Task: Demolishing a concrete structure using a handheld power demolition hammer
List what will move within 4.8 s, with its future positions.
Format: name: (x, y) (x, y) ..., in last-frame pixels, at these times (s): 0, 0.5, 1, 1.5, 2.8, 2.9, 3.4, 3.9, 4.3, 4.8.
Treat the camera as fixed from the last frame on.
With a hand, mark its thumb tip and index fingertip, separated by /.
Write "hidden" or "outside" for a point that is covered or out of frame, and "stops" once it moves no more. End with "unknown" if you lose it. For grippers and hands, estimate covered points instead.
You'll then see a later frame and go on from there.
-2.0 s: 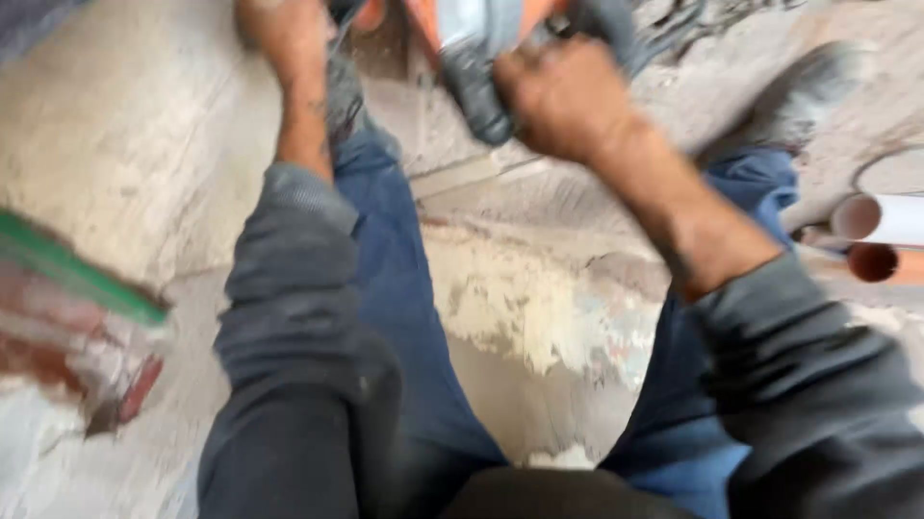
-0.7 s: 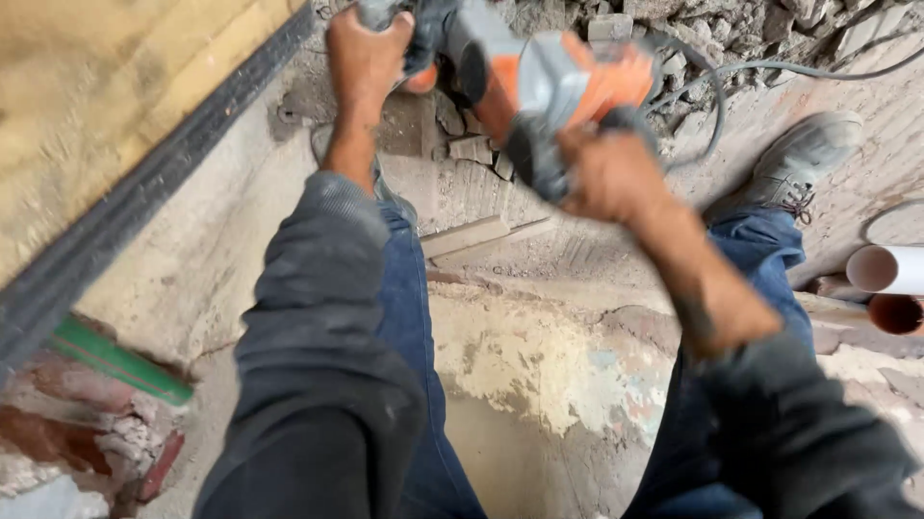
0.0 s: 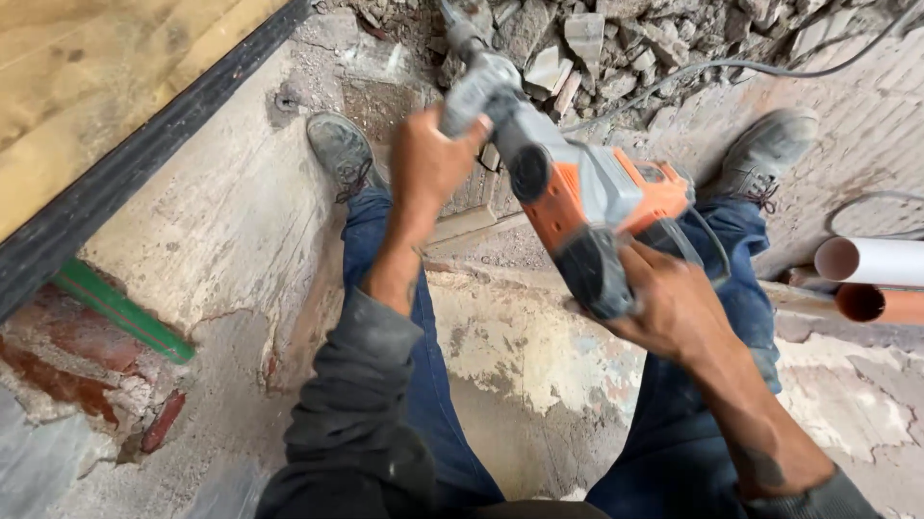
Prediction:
orange and gray demolition hammer: (577, 187) (511, 122) (593, 134) (573, 274) (413, 143) (394, 192) (489, 318) (590, 256) (651, 215) (620, 195)
left hand: (481, 124)/(461, 119) (400, 71)/(401, 93) (535, 118)/(522, 109) (478, 241)/(464, 240) (371, 191)/(374, 200) (374, 188)/(379, 195) (422, 276)/(418, 259) (536, 251)/(529, 253) (632, 190)/(600, 201) (617, 140)/(589, 156)
right hand: (581, 307)/(616, 274) (521, 193)/(531, 186) (622, 213)/(636, 179) (600, 378)/(622, 334) unknown

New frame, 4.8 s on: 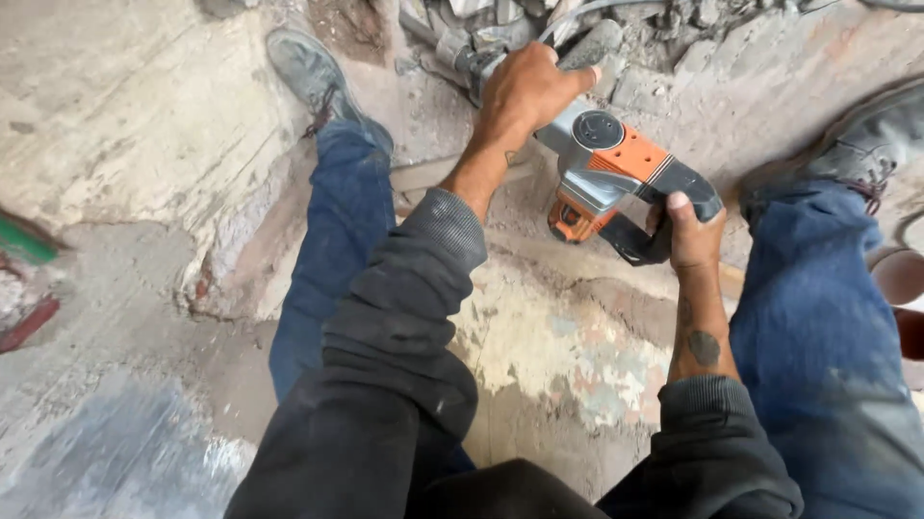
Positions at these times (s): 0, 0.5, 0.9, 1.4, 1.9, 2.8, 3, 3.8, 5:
orange and gray demolition hammer: (603, 159) (582, 140) (553, 162) (536, 180) (526, 183) (520, 195) (519, 199) (515, 189) (517, 182)
left hand: (605, 79)/(566, 99) (589, 45)/(552, 60) (578, 72)/(546, 78) (574, 87)/(553, 91) (578, 78)/(554, 91) (573, 112)/(553, 98) (564, 101)/(560, 98) (570, 97)/(559, 91) (586, 77)/(558, 74)
right hand: (677, 194)/(666, 206) (662, 177)/(651, 187) (624, 199)/(608, 206) (608, 218)/(582, 236) (597, 226)/(567, 240) (588, 235)/(552, 247) (586, 235)/(550, 246) (584, 230)/(549, 241) (590, 222)/(555, 233)

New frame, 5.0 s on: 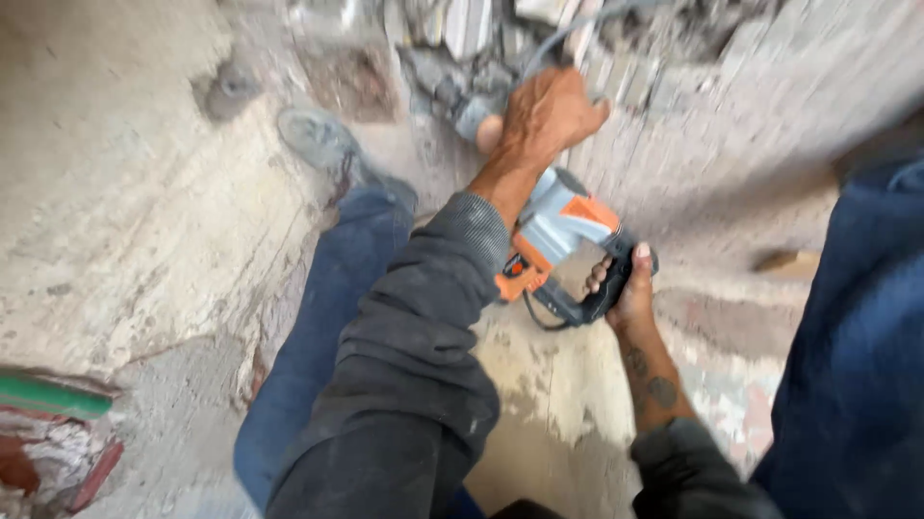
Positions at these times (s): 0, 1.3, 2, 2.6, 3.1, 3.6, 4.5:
orange and gray demolition hammer: (556, 219) (558, 206) (576, 209) (558, 215) (552, 217) (550, 214) (577, 194)
left hand: (615, 97)/(581, 98) (528, 127)/(538, 96) (522, 110)/(525, 91) (529, 115)/(524, 91) (527, 114)/(525, 90) (521, 111)/(520, 92) unknown
right hand: (647, 245)/(608, 262) (643, 246)/(616, 271) (655, 232)/(632, 253) (634, 246)/(609, 266) (631, 246)/(603, 271) (627, 245)/(598, 267) (679, 194)/(640, 230)

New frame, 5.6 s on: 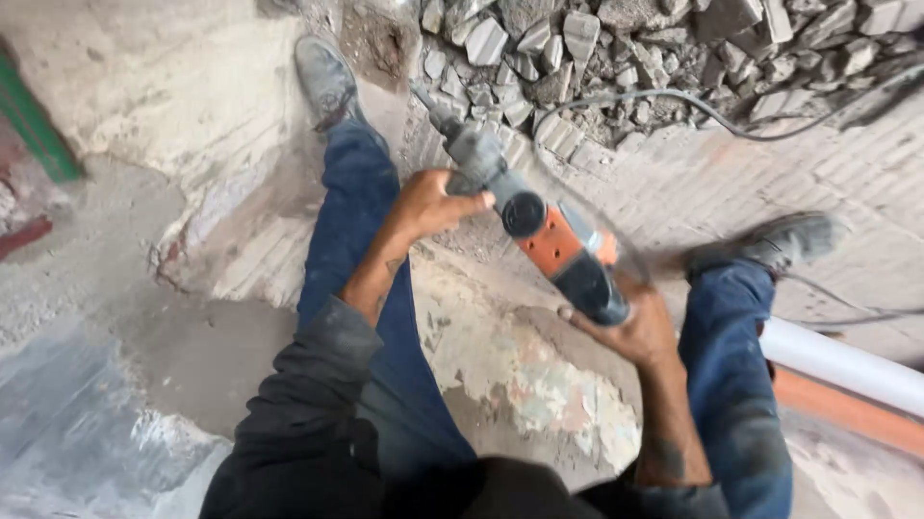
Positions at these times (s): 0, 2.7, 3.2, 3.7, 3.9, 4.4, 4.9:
orange and gray demolition hammer: (541, 228) (468, 8) (384, 79) (322, 131) (372, 194) (386, 230) (357, 123)
left hand: (486, 203)/(465, 209) (322, 172)/(320, 170) unknown

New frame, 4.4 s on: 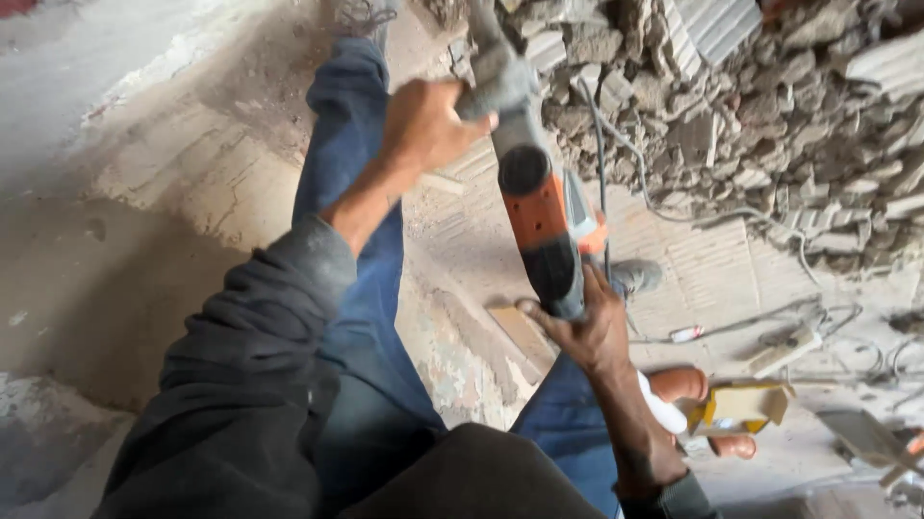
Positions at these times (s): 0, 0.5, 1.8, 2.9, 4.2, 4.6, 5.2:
orange and gray demolition hammer: (541, 195) (553, 85) (534, 69) (588, 54) (591, 146) (673, 239) (627, 77)
left hand: (495, 123)/(479, 101) outside outside outside (544, 3)/outside (644, 144)/(629, 126) unknown
right hand: (521, 311)/(569, 288) (492, 180)/(549, 167) (472, 143)/(510, 146) (555, 141)/(589, 122) (568, 229)/(588, 210) (642, 327)/(674, 317) (572, 164)/(601, 142)

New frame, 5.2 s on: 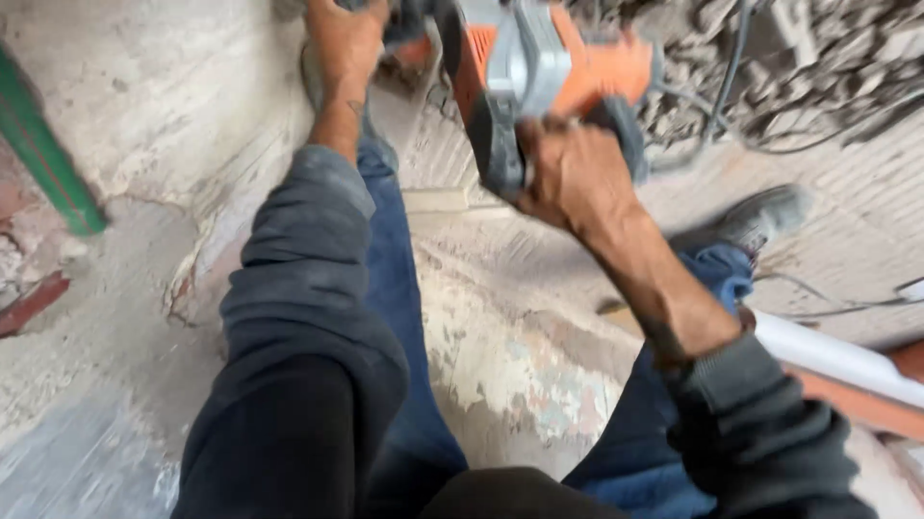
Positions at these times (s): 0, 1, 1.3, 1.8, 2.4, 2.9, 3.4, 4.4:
orange and gray demolition hammer: (527, 65) (498, 216) (420, 148) (375, 129) (404, 103) (367, 239) (378, 126) (377, 103)
right hand: (507, 182)/(537, 142) (463, 367)/(511, 304) (421, 241)/(432, 245) (314, 240)/(339, 255) (387, 201)/(405, 193) (325, 384)/(335, 348) (346, 233)/(370, 216) (319, 214)/(355, 203)

